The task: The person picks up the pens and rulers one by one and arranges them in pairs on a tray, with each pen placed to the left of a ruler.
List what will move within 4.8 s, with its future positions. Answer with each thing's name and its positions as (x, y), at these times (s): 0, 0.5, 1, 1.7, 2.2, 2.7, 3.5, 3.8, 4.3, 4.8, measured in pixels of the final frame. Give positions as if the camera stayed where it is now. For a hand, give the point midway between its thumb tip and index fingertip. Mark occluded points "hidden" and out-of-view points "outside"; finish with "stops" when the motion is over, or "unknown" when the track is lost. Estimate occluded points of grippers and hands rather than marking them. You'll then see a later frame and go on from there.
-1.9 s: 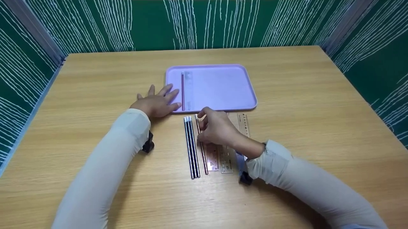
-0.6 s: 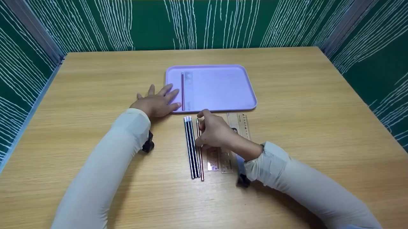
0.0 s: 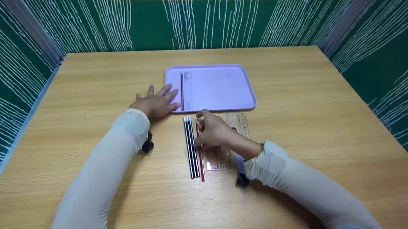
red striped pencil: (200, 150) (200, 150) (199, 150) (203, 149) (205, 142) (204, 134) (207, 122) (204, 118) (205, 105) (202, 95)
right hand: (203, 130) (203, 130) (203, 131) (204, 130) (206, 123) (207, 120) (213, 109) (212, 107) (211, 98) (208, 87)

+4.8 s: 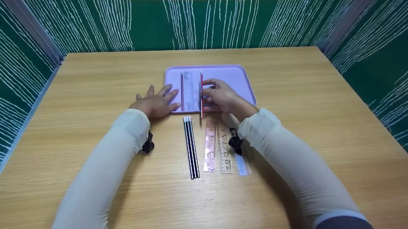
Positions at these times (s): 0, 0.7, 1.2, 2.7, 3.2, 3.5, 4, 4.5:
red striped pencil: (201, 95) (199, 89) (198, 87) (194, 91) stops
right hand: (208, 88) (207, 82) (206, 81) (215, 85) (233, 94) (242, 103) (252, 113) (251, 120)

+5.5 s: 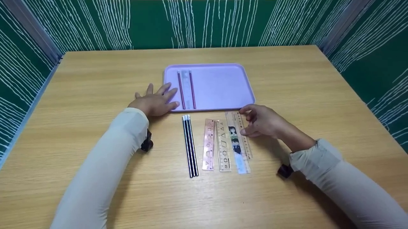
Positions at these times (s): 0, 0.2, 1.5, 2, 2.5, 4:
plain transparent ruler: (245, 137) (245, 138) (246, 141) (242, 128) (241, 123) (218, 105)
right hand: (248, 123) (249, 124) (251, 124) (249, 116) (248, 116) (227, 98)

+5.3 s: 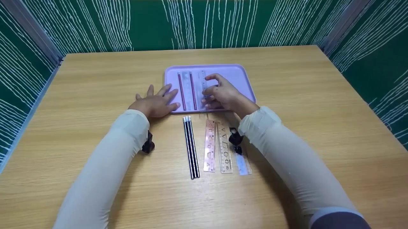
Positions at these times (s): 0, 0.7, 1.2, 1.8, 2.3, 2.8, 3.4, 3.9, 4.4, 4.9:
right hand: (212, 85) (210, 84) (209, 91) (210, 89) (213, 90) (213, 97) (209, 112) (203, 122) (197, 129) (197, 137)

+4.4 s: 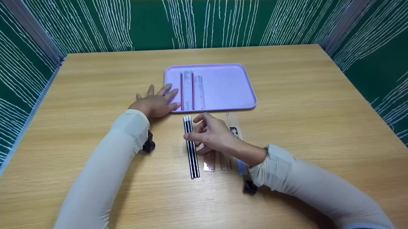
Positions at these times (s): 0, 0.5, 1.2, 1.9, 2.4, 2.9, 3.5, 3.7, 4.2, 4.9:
dark blue striped pencil: (194, 146) (193, 146) (193, 147) (192, 147) (192, 147) (193, 146) (197, 144) (199, 144) (204, 140) (210, 119)
right hand: (197, 128) (198, 137) (198, 139) (197, 141) (197, 140) (198, 140) (202, 137) (203, 138) (209, 134) (216, 116)

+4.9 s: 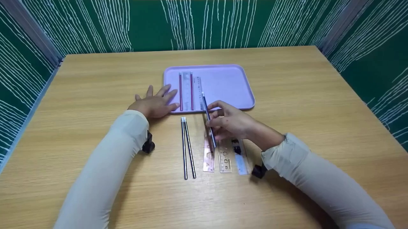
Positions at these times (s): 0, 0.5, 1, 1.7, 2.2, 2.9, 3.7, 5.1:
dark blue striped pencil: (209, 120) (211, 109) (210, 101) (210, 88) (208, 87) (204, 91) stops
right hand: (214, 116) (217, 105) (216, 96) (217, 85) (215, 84) (212, 88) (214, 89) (236, 98)

